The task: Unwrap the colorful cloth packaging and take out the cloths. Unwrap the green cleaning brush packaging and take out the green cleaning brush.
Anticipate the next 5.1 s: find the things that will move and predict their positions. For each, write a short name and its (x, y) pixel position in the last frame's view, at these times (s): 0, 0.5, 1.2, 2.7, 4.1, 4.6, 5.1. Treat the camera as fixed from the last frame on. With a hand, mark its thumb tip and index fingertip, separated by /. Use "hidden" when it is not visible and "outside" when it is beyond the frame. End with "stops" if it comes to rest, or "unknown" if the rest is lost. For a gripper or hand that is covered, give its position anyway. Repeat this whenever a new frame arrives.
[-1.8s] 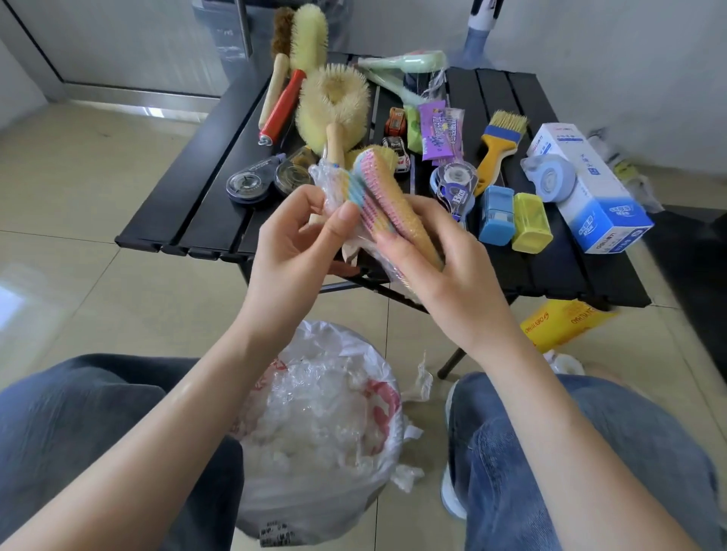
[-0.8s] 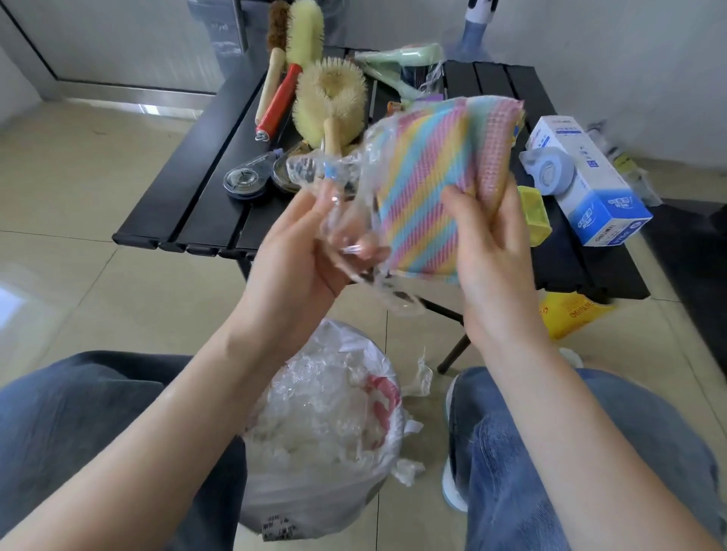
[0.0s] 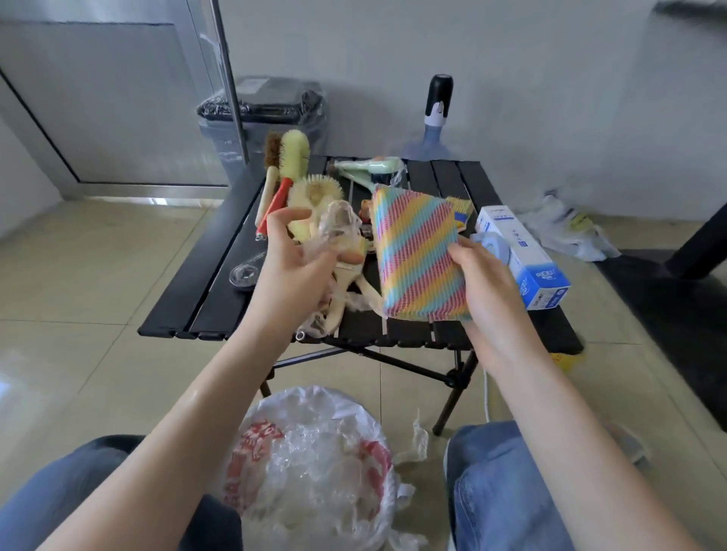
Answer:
rainbow striped cloths: (418, 253) (441, 158) (434, 169) (417, 188) stops
clear plastic cloth wrapper: (338, 244) (385, 166) hidden (289, 355) hidden hidden hidden
pair of green cleaning brushes: (373, 172) (373, 172) (373, 172) (357, 326) (339, 412) stops
clear plastic brush wrapper: (385, 176) (385, 176) (385, 176) (343, 299) (315, 384) (313, 405) (300, 387)
left hand: (327, 249)/(320, 211) (426, 154)/(414, 192) (363, 179)/(402, 138) (284, 287)/(323, 287) (298, 351)/(305, 358) (323, 375)/(325, 376) (261, 332)/(263, 343)
right hand: (449, 239)/(431, 237) (454, 155)/(462, 150) (439, 170)/(453, 154) (347, 326)/(340, 328) (343, 402)/(327, 397) (337, 409)/(339, 415) (344, 406)/(340, 413)

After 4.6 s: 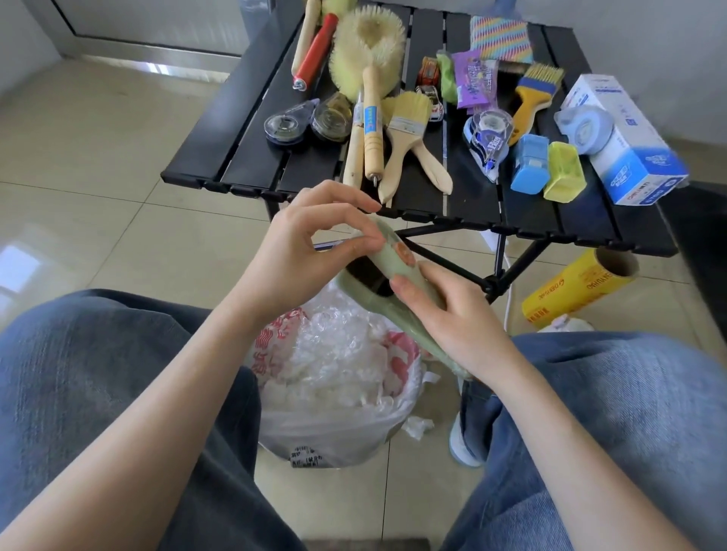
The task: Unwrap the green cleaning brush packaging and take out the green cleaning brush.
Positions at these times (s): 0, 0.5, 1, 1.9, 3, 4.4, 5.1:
pair of green cleaning brushes: (392, 284) (397, 282) (404, 295) (414, 268) (485, 245) (454, 282) (463, 291)
clear plastic brush wrapper: (369, 267) (356, 244) (374, 275) (370, 270) (449, 273) (445, 324) (456, 336)
left hand: (383, 235)/(384, 237) (311, 177)/(316, 187) (363, 240)/(374, 219) (323, 192)/(331, 186) (368, 254)/(396, 250) (413, 306)/(408, 287) (424, 338)/(410, 306)
right hand: (395, 276)/(388, 289) (405, 271)/(392, 285) (409, 283)/(393, 288) (493, 254)/(472, 222) (492, 230)/(487, 219) (452, 273)/(440, 261) (458, 281)/(448, 269)

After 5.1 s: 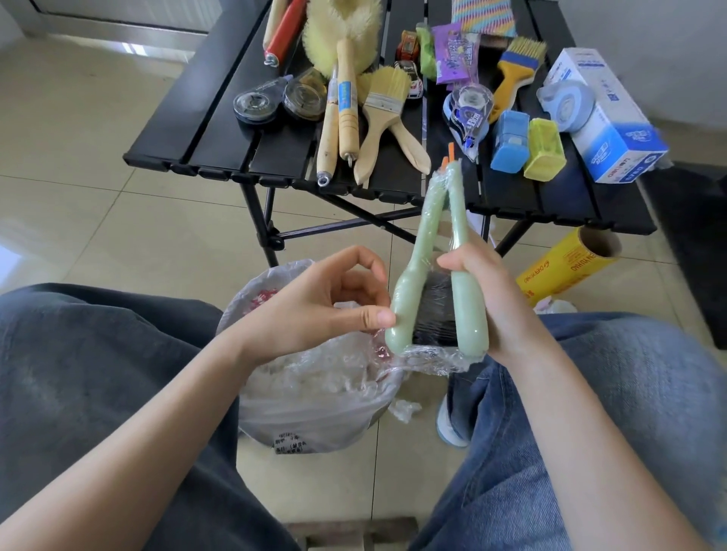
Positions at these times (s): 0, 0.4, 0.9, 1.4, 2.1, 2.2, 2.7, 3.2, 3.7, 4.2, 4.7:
pair of green cleaning brushes: (438, 273) (443, 279) (442, 319) (462, 320) (466, 318) (465, 318) (448, 338) (448, 316) (429, 301) (430, 295) (426, 308)
clear plastic brush wrapper: (432, 318) (437, 325) (432, 366) (445, 359) (450, 360) (452, 362) (446, 372) (434, 355) (420, 323) (417, 314) (419, 291)
left hand: (400, 321)/(386, 290) (382, 310)/(375, 291) (382, 389)/(381, 346) (360, 318)/(372, 328) (410, 327)/(415, 315) (416, 339)/(401, 313) (408, 310)/(399, 318) (397, 272)/(411, 273) (400, 277)/(385, 289) (360, 241)/(367, 250) (366, 230)/(365, 252)
right hand: (434, 263)/(425, 251) (440, 271)/(419, 261) (411, 326)/(412, 277) (460, 290)/(438, 266) (496, 255)/(439, 261) (492, 257)/(429, 260) (439, 290)/(410, 297) (440, 280)/(428, 267) (418, 264)/(411, 262) (420, 265)/(412, 245) (409, 282)/(400, 259)

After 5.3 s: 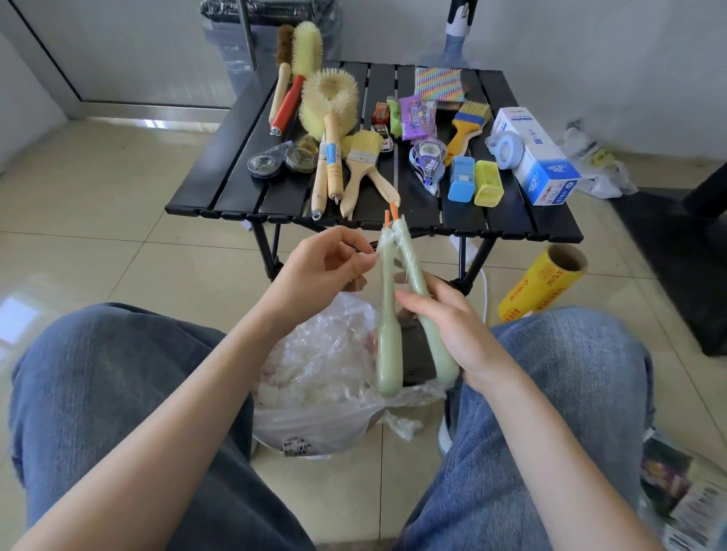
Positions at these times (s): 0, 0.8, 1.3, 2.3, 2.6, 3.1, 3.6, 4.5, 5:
pair of green cleaning brushes: (408, 315) (401, 310) (385, 305) (391, 317) (397, 304) (388, 281) (379, 286) (402, 273) (399, 275)
clear plastic brush wrapper: (403, 301) (394, 291) (383, 285) (381, 281) (381, 260) (370, 242) (363, 237) (359, 229) (362, 221)
left hand: (371, 258)/(371, 256) (351, 243)/(355, 237) (333, 254)/(350, 236) (331, 207)/(329, 241) (373, 254)/(381, 270) (342, 241)/(357, 262) (346, 241)/(363, 261) (324, 236)/(332, 271) (321, 220)/(354, 248)
right hand: (391, 289)/(376, 283) (386, 284)/(374, 275) (377, 278)/(369, 269) (378, 296)/(369, 281) (388, 283)/(379, 269) (399, 263)/(382, 252) (377, 255)/(364, 275) (418, 247)/(399, 256) (415, 261)/(387, 274)

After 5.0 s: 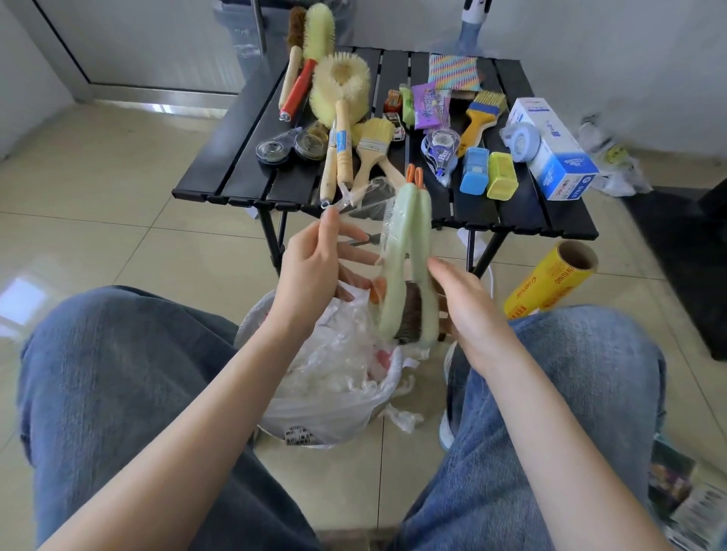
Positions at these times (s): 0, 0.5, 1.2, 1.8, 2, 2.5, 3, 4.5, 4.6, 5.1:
pair of green cleaning brushes: (408, 267) (427, 255) (456, 225) (452, 219) (456, 222) (434, 273) (415, 287) (438, 264) (441, 256) (396, 163)
clear plastic brush wrapper: (373, 210) (394, 206) (415, 233) (405, 221) (412, 227) (386, 228) (366, 256) (334, 248) (333, 231) (323, 153)
left hand: (330, 208)/(363, 238) (357, 215)/(389, 249) (395, 249)/(401, 267) (369, 250)/(382, 264) (384, 256)/(389, 276) (348, 228)/(357, 261) (348, 242)/(374, 248) (365, 243)/(349, 264) (339, 245)/(344, 236) (381, 175)/(372, 75)
right hand: (425, 253)/(396, 266) (411, 240)/(423, 243) (441, 218)/(453, 218) (428, 215)/(453, 204) (436, 215)/(452, 204) (440, 232)/(416, 240) (433, 247)/(403, 253) (454, 220)/(420, 234) (451, 212)/(419, 224) (377, 172)/(367, 133)

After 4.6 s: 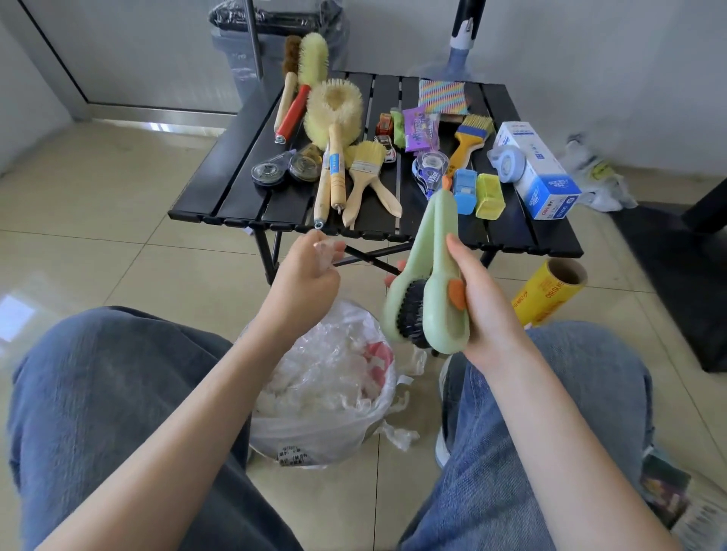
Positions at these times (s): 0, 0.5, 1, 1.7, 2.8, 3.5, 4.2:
pair of green cleaning brushes: (432, 276) (386, 188) (347, 64) (381, 22) (363, 88) stops
clear plastic brush wrapper: (326, 252) (316, 181) hidden hidden hidden (344, 77) hidden
left hand: (332, 265)/(337, 257) (371, 202)/(362, 107) (324, 120)/(292, 146) (373, 92)/(380, 56) (353, 85)/(342, 70) (349, 98)/(352, 23) (322, 306)/(330, 277)
right hand: (440, 235)/(410, 245) (368, 198)/(359, 161) (396, 76)/(402, 16) (369, 46)/(386, 44) (360, 82)/(364, 96) (343, 115)/(346, 28) (386, 311)/(370, 278)

